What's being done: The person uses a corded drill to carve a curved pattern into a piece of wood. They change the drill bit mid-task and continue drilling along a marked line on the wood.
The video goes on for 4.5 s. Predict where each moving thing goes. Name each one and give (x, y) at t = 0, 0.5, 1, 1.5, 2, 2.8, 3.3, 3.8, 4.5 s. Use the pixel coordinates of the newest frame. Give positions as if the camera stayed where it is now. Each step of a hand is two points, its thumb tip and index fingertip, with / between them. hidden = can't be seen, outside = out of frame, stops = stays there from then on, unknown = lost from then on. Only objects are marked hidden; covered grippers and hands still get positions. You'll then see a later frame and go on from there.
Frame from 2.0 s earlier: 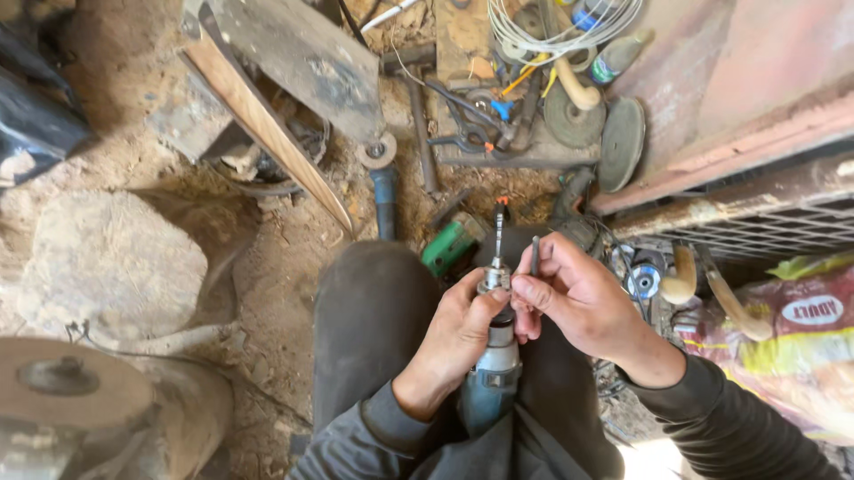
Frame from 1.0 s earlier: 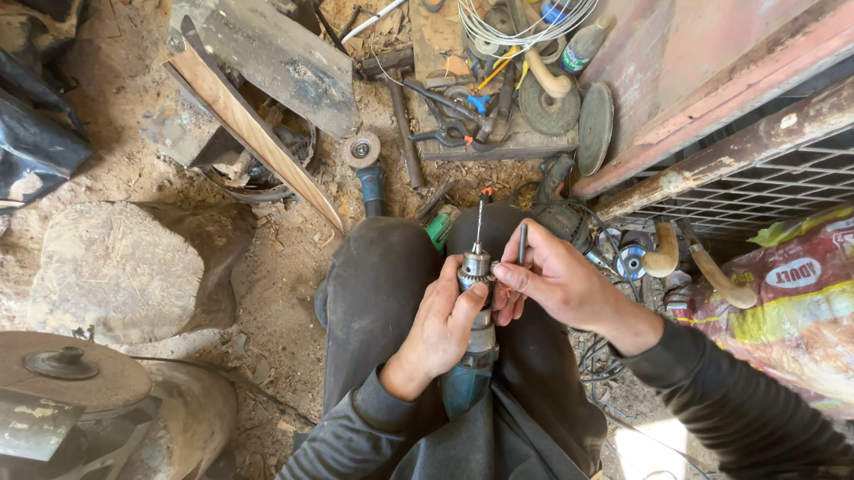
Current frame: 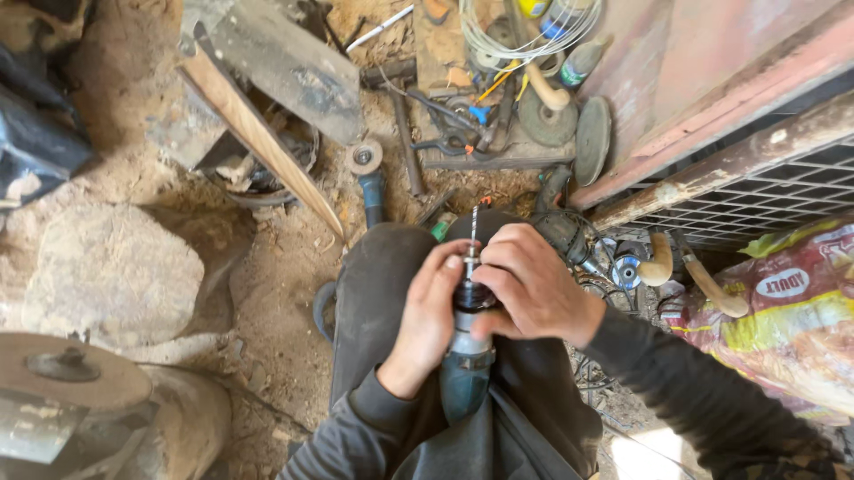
teal corded drill: (468, 349) (468, 342) (465, 336) (464, 335) (459, 338) (455, 335) (459, 341) stops
chuck key with red string: (494, 283) (487, 277) (495, 270) (494, 269) (474, 279) (477, 276) (464, 286) stops
thin drill bit: (474, 227) (467, 225) (464, 226) (464, 226) (453, 226) (442, 218) (503, 171) (503, 163) hidden
left hand: (452, 256)/(473, 246) (461, 233)/(476, 242) (454, 233)/(473, 233) (457, 235)/(473, 237) (451, 239)/(480, 232) (447, 224)/(477, 231) (493, 186)/(495, 175) (433, 197)/(436, 188) (436, 228)/(439, 243)
right hand: (484, 320)/(499, 277) (483, 286)/(486, 307) (520, 276)/(517, 250) (491, 285)/(500, 270) (476, 288)/(487, 268) (497, 279)/(485, 250) (503, 200)/(496, 202) (506, 156)/(506, 161) (455, 79)/(453, 74)

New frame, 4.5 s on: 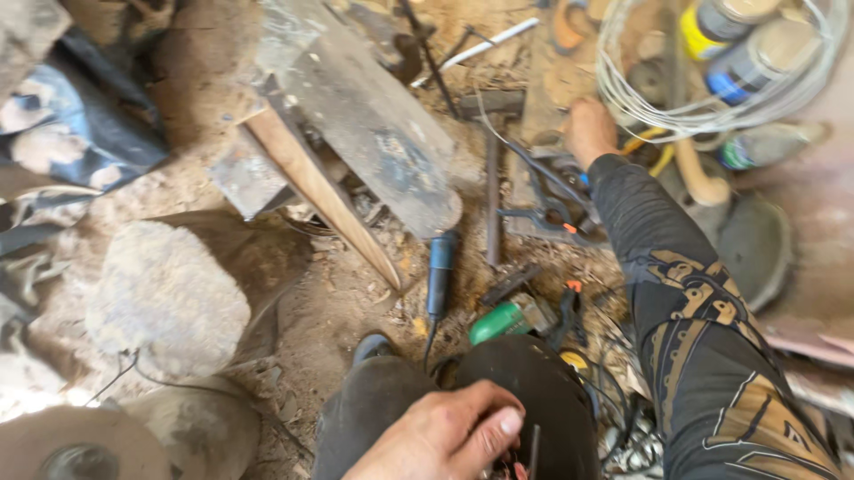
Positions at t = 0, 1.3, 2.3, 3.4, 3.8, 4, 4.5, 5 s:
chuck key with red string: (526, 464) (526, 464) outside hidden hidden hidden hidden hidden
thicker twist drill bit: hidden (600, 446) (560, 434) (567, 429) (570, 434) (569, 425) (571, 438) (565, 430)
left hand: (511, 417)/(510, 410) outside/(593, 466) (551, 453)/(562, 445) (555, 449)/(563, 443) (558, 455)/(563, 448) (560, 445)/(565, 440) (556, 460)/(561, 454) (558, 451)/(562, 445)
right hand: (571, 115)/(569, 109) (657, 459)/(657, 427) outside outside/(572, 471) outside outside outside/(543, 457) outside/(558, 434)

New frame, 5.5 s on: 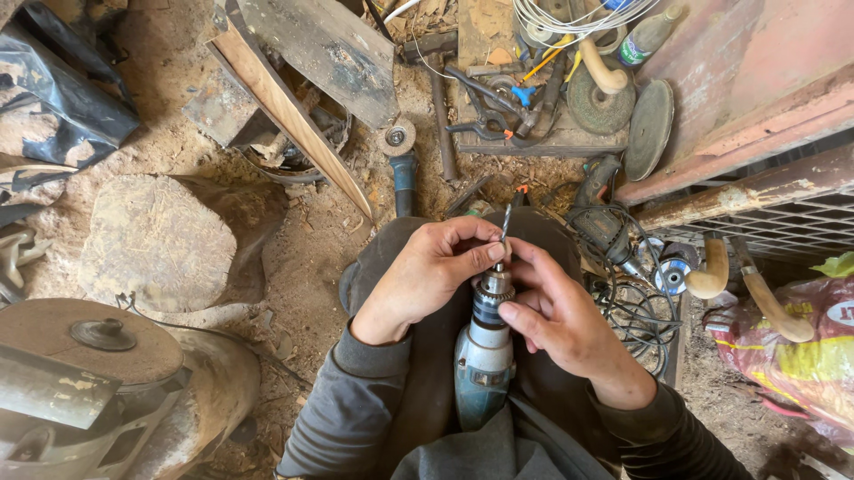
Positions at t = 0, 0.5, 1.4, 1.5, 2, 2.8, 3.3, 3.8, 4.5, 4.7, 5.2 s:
teal corded drill: (484, 356) (482, 357) (482, 356) (480, 358) (485, 360) (487, 358) (488, 357) (495, 362) (494, 371) (486, 361) (483, 363)
chuck key with red string: hidden hidden (520, 322) (515, 328) (539, 303) (528, 305) (531, 293) (536, 300) (541, 301) (539, 304) (536, 311)
thicker twist drill bit: (506, 229) (500, 233) (498, 231) (496, 236) (501, 236) (508, 233) (511, 233) (523, 242) (535, 244) (510, 234) (504, 241)
left hand: (498, 251)/(505, 251) (496, 253)/(503, 255) (493, 262)/(488, 245) (493, 277)/(490, 266) (493, 285)/(510, 279) (491, 273)/(510, 275) (497, 275)/(507, 282) (521, 313)/(498, 278) (526, 320)/(515, 286) (510, 306)/(500, 276) (520, 288)/(523, 298)
right hand: (506, 308)/(503, 244) (495, 317)/(500, 243) (526, 322)/(508, 281) (537, 343)/(512, 310) (542, 314)/(538, 269) (532, 336)/(528, 294) (519, 301)/(540, 295) (537, 308)/(551, 302) (542, 313)/(556, 310) (612, 280)/(621, 279) (536, 310)/(542, 295)

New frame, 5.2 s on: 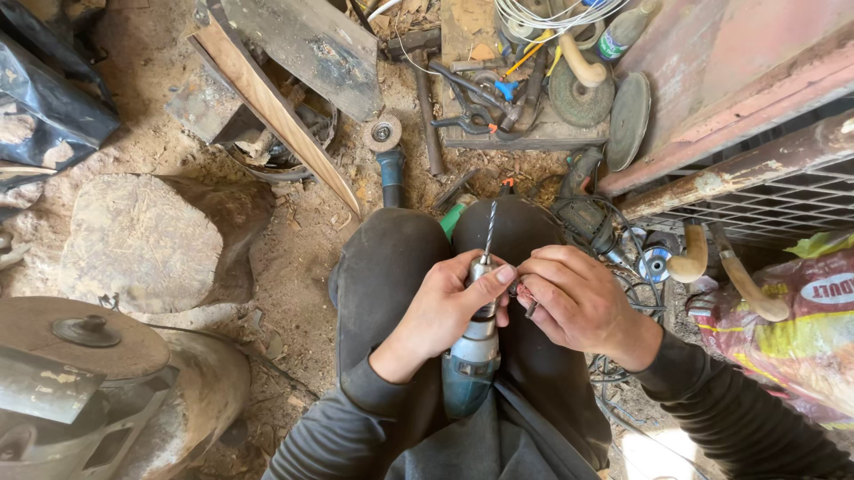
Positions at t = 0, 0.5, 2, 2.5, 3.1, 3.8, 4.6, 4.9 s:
chuck key with red string: (522, 293) (510, 300) (544, 279) (524, 300) (514, 294) (521, 284) (525, 305) (510, 302)
thicker twist drill bit: (490, 228) (481, 232) (507, 235) (508, 241) (500, 239) (506, 237) (499, 251) (493, 236)
left hand: (507, 273)/(510, 283) (466, 258)/(500, 251) (509, 289)/(477, 273) (476, 273)/(503, 274) (475, 272)/(489, 277) (508, 302)/(491, 272) (474, 308)/(499, 284) (476, 284)/(490, 273)
right hand: (523, 294)/(528, 278) (508, 300)/(510, 282) (543, 287)/(533, 298) (513, 306)/(526, 288) (496, 298)/(518, 290) (515, 285)/(525, 294) (518, 312)/(534, 298) (502, 307)/(518, 293)

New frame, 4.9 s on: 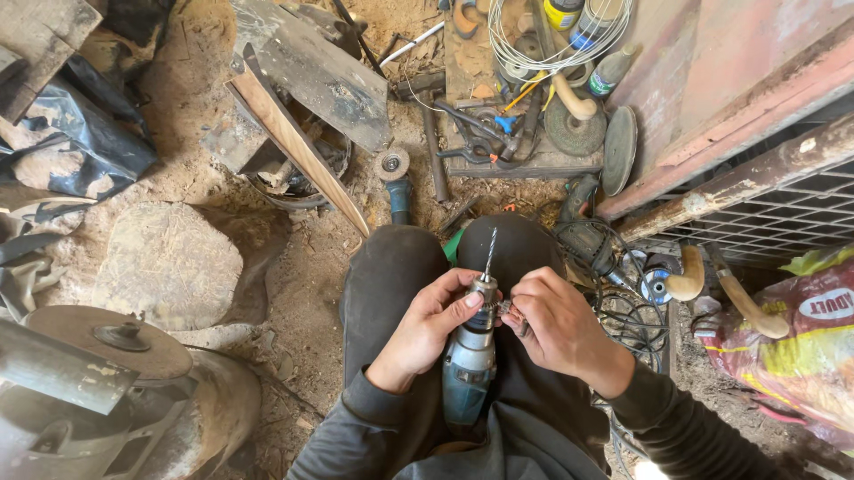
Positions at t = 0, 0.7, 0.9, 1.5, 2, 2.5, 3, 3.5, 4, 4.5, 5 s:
teal corded drill: (468, 363) (472, 358) (472, 359) (471, 364) (463, 364) (472, 373) (439, 332) (386, 220) (400, 215) (554, 104) (602, 65)
thicker twist drill bit: (491, 251) (498, 257) (498, 256) (497, 265) (485, 263) (484, 274) (398, 198) (295, 109) hidden hidden hidden
left hand: (476, 295)/(490, 285) (479, 297)/(498, 290) (479, 298)/(493, 290) (485, 310)/(497, 294) (477, 307)/(487, 288) (505, 345)/(478, 291) (384, 253)/(394, 249) (309, 123)/(341, 138) (331, 130)/(365, 146) (259, 170)/(307, 171) (293, 141)/(298, 131)
right hand: (501, 317)/(515, 302) (510, 318)/(519, 301) (507, 317)/(521, 300) (492, 310)/(507, 292) (489, 305)/(504, 307) (488, 311)/(509, 310) (574, 166)/(554, 185) (581, 150)/(581, 135) (435, 283)/(437, 241) (548, 212)/(560, 155) (561, 214)/(564, 160)

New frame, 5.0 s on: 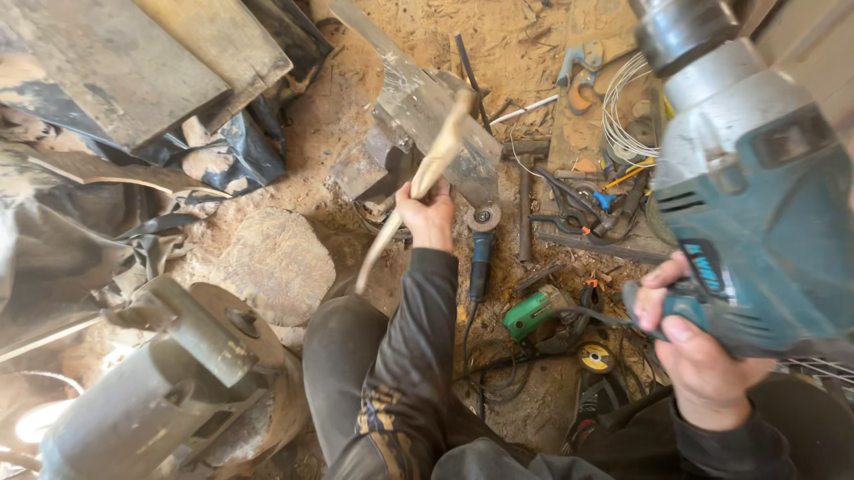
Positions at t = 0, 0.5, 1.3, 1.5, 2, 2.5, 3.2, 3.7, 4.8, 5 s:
teal corded drill: (747, 187) (591, 270) (531, 296) (536, 294) (523, 309) (499, 317) (494, 326) (499, 310) (608, 272) (614, 258)
thicker twist drill bit: hidden (482, 126) (418, 168) (421, 170) (414, 173) (416, 174) (425, 170) (442, 166) (527, 112) (528, 106)
long curved wooden piece: (422, 184) (319, 172) (203, 196) (211, 193) (210, 201) (217, 202) (240, 203) (256, 197) (465, 179) (468, 180)
left hand: (404, 181)/(410, 173) (373, 139)/(331, 124) (332, 146)/(292, 141) (333, 150)/(292, 140) (336, 154)/(292, 146) (347, 158)/(300, 147) (362, 167)/(312, 147) (383, 172)/(331, 143) (465, 153)/(459, 108) (469, 148)/(485, 110)
right hand: (675, 317)/(687, 264) (577, 354)/(578, 328) (555, 381)/(555, 358) (557, 383)/(556, 359) (554, 392)/(564, 332) (539, 406)/(552, 349) (537, 399)/(549, 341) (532, 383)/(554, 334) (584, 364)/(571, 329) (601, 350)/(576, 322)

